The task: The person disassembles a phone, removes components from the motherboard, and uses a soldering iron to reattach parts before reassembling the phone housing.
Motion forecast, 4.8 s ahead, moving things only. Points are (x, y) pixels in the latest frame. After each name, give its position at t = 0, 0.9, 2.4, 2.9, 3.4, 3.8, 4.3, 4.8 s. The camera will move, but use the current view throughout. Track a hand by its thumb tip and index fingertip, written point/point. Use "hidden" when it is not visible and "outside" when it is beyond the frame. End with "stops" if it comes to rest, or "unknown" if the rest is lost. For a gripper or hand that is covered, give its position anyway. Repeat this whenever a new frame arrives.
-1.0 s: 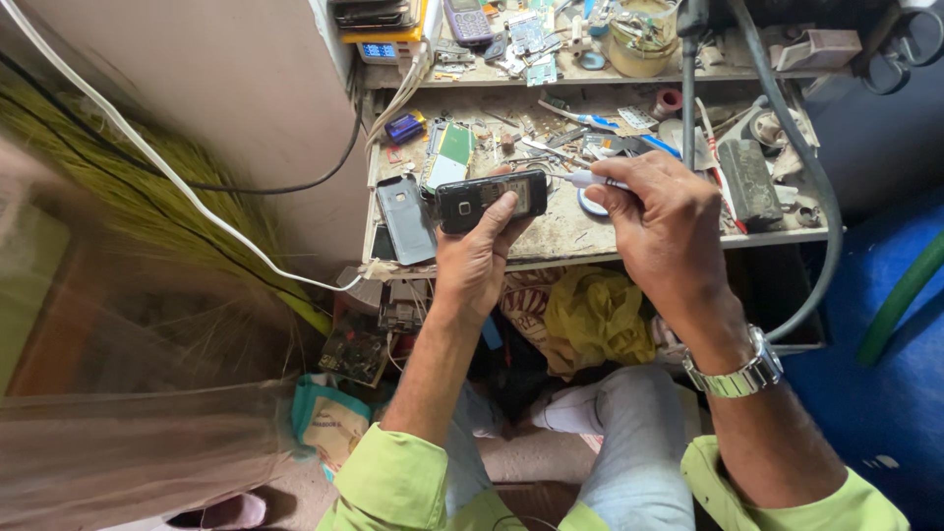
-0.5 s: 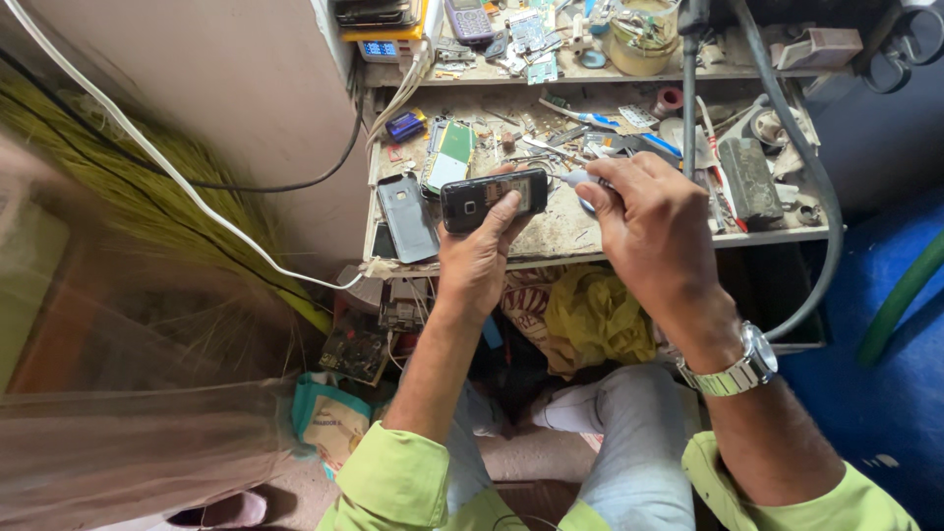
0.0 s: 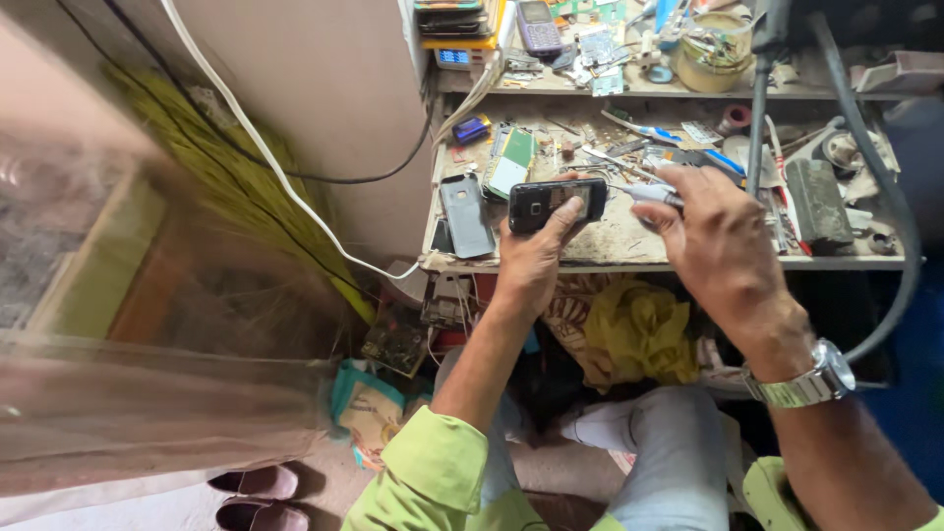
right hand: (641, 206)/(654, 178) (645, 209)/(655, 175) (649, 208)/(659, 177) (667, 209)/(654, 192) (659, 207)/(653, 189) (649, 203)/(656, 182) (652, 203)/(657, 176) (657, 207)/(653, 182)

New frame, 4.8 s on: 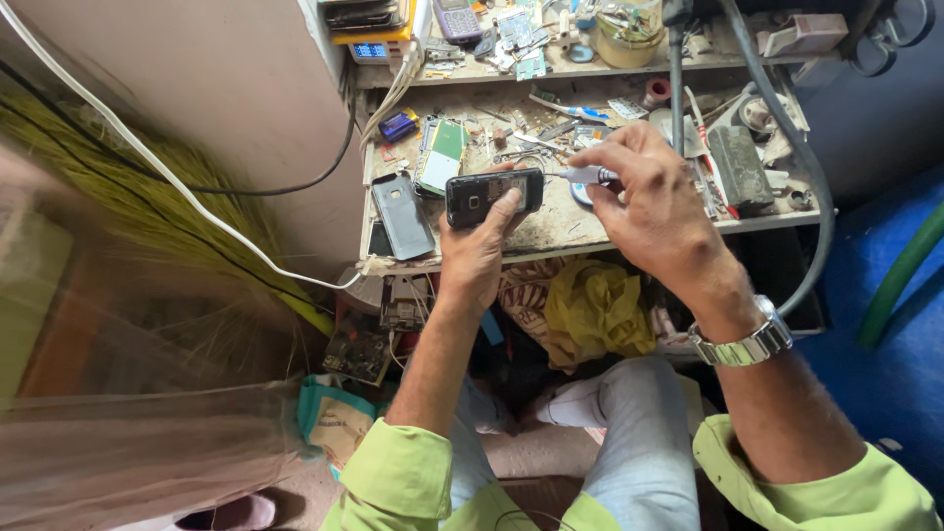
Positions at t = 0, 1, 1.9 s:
black mobile phone: (494, 196) (537, 181) (474, 183)
small white-handled screwdriver: (588, 174) (593, 194) (597, 189)
left hand: (515, 192)/(511, 165) (540, 193)/(540, 190) (475, 146)/(493, 140)
right hand: (586, 188)/(578, 163) (591, 204)/(589, 181) (595, 192)/(604, 175)

